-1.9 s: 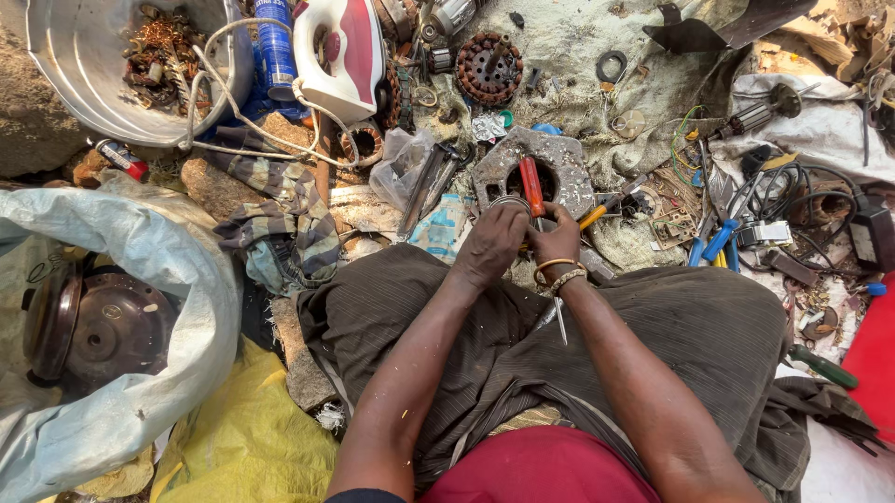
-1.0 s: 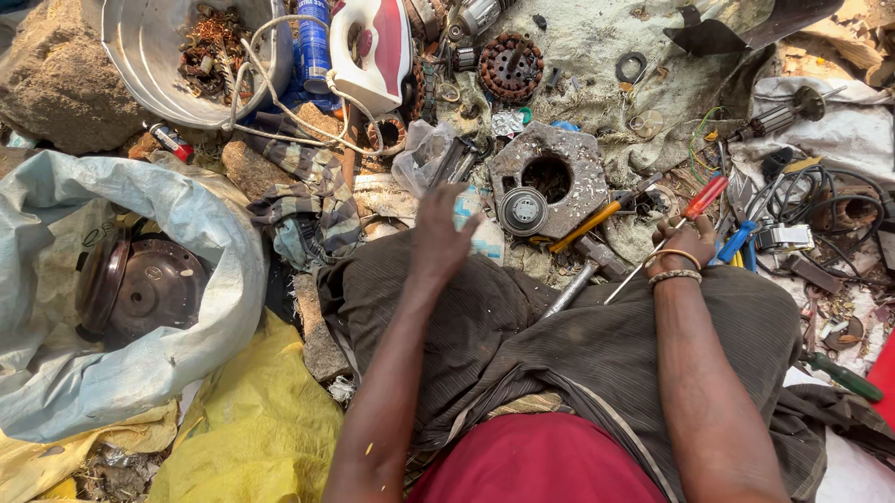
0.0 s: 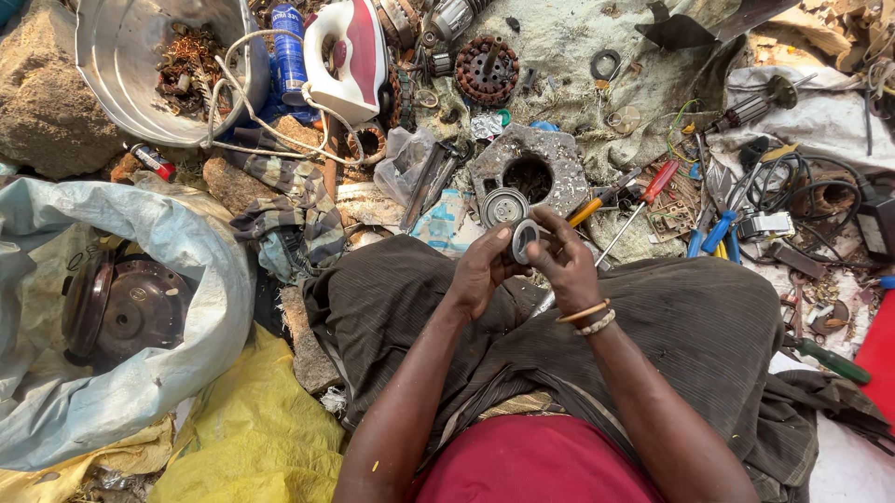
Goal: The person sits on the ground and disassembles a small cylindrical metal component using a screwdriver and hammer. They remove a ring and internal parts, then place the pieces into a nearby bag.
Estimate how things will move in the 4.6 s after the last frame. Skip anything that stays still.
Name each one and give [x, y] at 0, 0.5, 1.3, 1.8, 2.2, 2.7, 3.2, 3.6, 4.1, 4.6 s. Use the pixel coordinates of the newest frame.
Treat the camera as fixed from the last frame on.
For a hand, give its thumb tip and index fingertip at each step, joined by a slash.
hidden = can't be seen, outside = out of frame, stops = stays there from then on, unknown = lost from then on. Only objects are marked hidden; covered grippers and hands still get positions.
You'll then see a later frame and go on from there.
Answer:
flanged silver metal sleeve: [526, 242] [536, 249] [536, 261] [540, 256] [541, 259] [544, 277] [541, 278] [535, 285] [500, 305] [509, 313]
left hand: [500, 233]/[524, 227] [512, 240]/[521, 239] [547, 296]/[526, 244] [532, 282]/[522, 269] [535, 288]/[529, 278] [534, 300]/[527, 292] [542, 306]/[524, 293] [541, 316]/[524, 268] [470, 299]/[497, 282] [482, 303]/[503, 290]
right hand: [528, 248]/[539, 210] [548, 258]/[538, 247] [569, 269]/[555, 265] [561, 272]/[563, 245] [554, 274]/[564, 242] [552, 285]/[554, 265] [568, 276]/[547, 272] [569, 276]/[539, 271] [541, 302]/[520, 299] [517, 321]/[518, 317]

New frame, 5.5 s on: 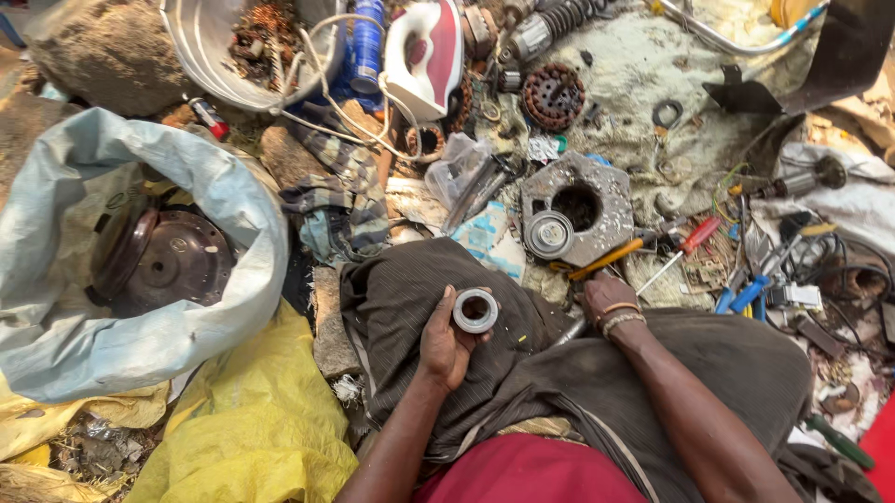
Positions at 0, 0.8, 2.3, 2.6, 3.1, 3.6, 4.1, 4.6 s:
flanged silver metal sleeve: [475, 310] [430, 289] [579, 310] [574, 311] [574, 314] [473, 145] hidden hidden
black ring: hidden hidden [569, 310] [539, 291] [370, 240] [380, 287] [392, 269] [403, 280]
left hand: [444, 292]/[485, 295] [400, 270]/[438, 269] [564, 333]/[551, 324] [521, 297]/[524, 288] [355, 254]/[358, 251] [354, 285]/[362, 283] [376, 282]/[379, 267] [353, 319]/[354, 298]
right hand: [578, 298]/[593, 298] [446, 102]/[459, 90] [585, 334]/[597, 281] [606, 321]/[583, 276] [590, 304]/[577, 277] [478, 132]/[480, 135] [515, 236]/[505, 232] [622, 313]/[609, 305]

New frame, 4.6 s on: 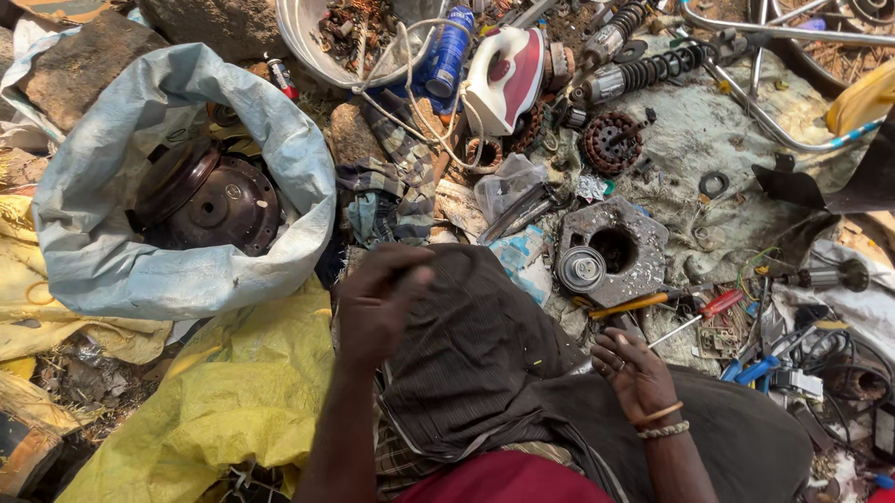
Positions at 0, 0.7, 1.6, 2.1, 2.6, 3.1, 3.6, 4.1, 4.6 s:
round metal cup housing: [582, 268] [569, 262] [502, 265] [502, 271] [522, 276] [521, 278] [518, 278] [526, 281] [563, 286]
coiled metal spring: hidden [571, 261] [613, 270] [248, 230] stops
left hand: [392, 298]/[395, 278] [487, 308]/[492, 306] [468, 233]/[519, 232] [465, 238]/[518, 237] [498, 243]/[537, 248] [506, 245]/[538, 253] [484, 236]/[540, 248] [496, 243]/[544, 243] [535, 274]/[552, 276]
right hand: [625, 337]/[612, 329] [564, 270]/[579, 245] [628, 267]/[625, 254] [487, 269]/[511, 220] [523, 300]/[532, 267] [522, 300]/[534, 274] [525, 313]/[540, 276] [532, 313]/[548, 278] [590, 287]/[579, 280]

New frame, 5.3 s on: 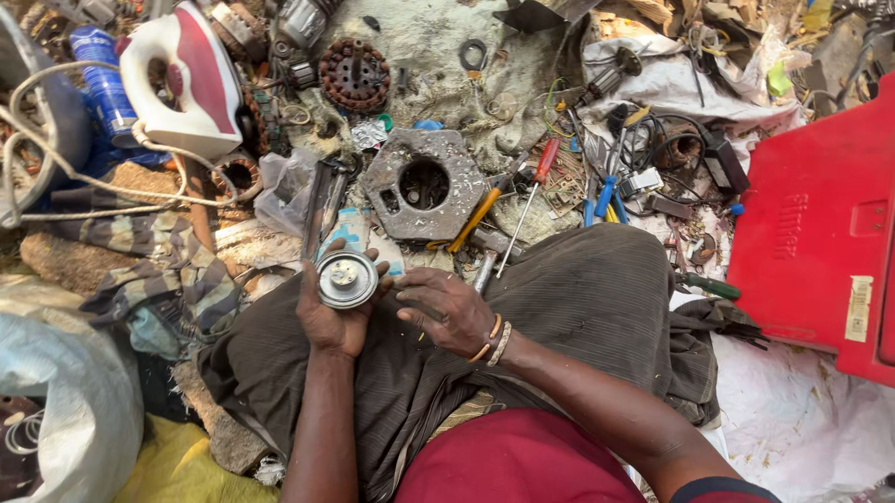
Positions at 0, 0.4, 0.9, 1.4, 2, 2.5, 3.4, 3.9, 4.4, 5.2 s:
round metal cup housing: [345, 279] [350, 274] [351, 278] [349, 262] [300, 307] [284, 335] [285, 321] [279, 326] stops
green-handled screwdriver: [709, 285] [709, 285] [709, 285] [744, 305] [691, 231] [685, 248] stops
blue-handled screwdriver: [607, 189] [607, 189] [607, 189] [607, 189] [607, 189] [595, 163] [406, 302] [370, 323] [371, 321] [371, 315]
left hand: [300, 264]/[343, 242] [300, 261]/[344, 238] [309, 259]/[346, 241] [300, 243]/[350, 225] [238, 307]/[291, 266] [223, 331]/[281, 292] [225, 314]/[277, 275] [215, 322]/[272, 279] [213, 324]/[268, 280] [206, 327]/[276, 275]
right hand: [404, 318]/[404, 296] [630, 188]/[639, 178] [656, 283]/[680, 248] [680, 287]/[699, 273] [685, 228]/[706, 214] [577, 183]/[584, 169] [414, 316]/[411, 298] [360, 346]/[358, 327] [360, 344]/[355, 326] [357, 339]/[356, 318]

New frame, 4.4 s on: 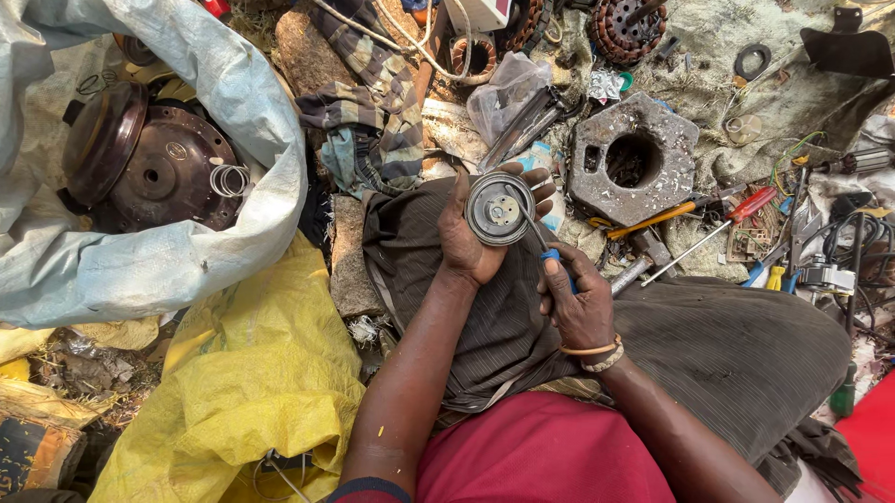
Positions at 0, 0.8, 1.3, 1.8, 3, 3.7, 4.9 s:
round metal cup housing: [499, 208] [505, 207] [503, 209] [502, 211] [523, 212] [520, 206] [659, 249]
blue-handled screwdriver: [548, 253] [545, 249] [567, 268] [556, 263] [578, 259] [542, 252] [835, 229]
left hand: [455, 173]/[518, 164] [455, 173]/[531, 164] [456, 169]/[520, 167] [458, 167]/[522, 168] [503, 170]/[545, 177] [495, 169]/[537, 165] [636, 283]/[652, 275]
right hand: [551, 266]/[545, 249] [542, 260]/[541, 242] [558, 275]/[563, 251] [543, 270]/[548, 248] [571, 275]/[581, 253] [547, 249]/[538, 259] [651, 285]/[682, 217]

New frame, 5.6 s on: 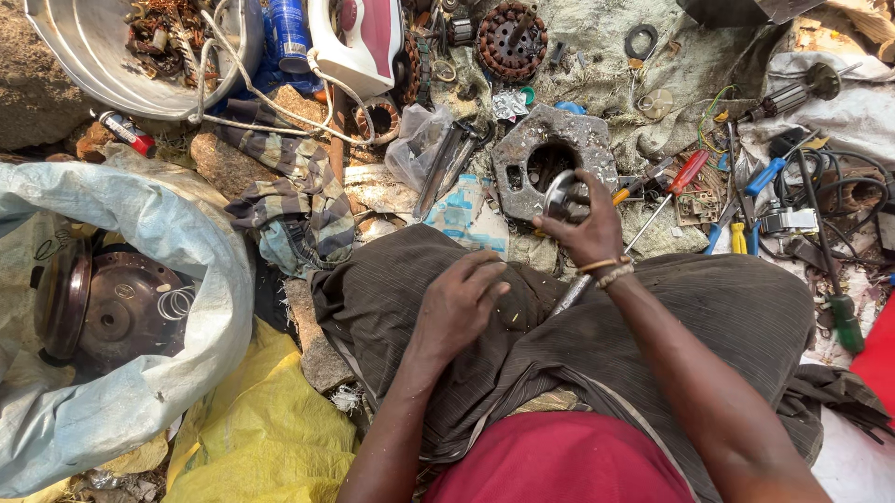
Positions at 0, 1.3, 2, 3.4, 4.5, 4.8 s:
round metal cup housing: [565, 200] [548, 171] [601, 192] [534, 162] [571, 170] [571, 170]
metal-handled hammer: [572, 295] [572, 295] [572, 295] [572, 295] [631, 308] [796, 260]
dark steel chisel: [438, 169] hidden hidden [501, 131] [536, 144] [536, 144]
left hand: [504, 285]/[498, 263] [456, 153]/[456, 129] [446, 146]/[436, 127] [511, 151]/[493, 121] [512, 206]/[499, 192] [561, 403]/[566, 383]
right hand: [535, 225]/[575, 174] [535, 207]/[570, 152] [574, 217]/[632, 177] [539, 200]/[569, 151] [614, 290]/[616, 269] [729, 262]/[790, 217]

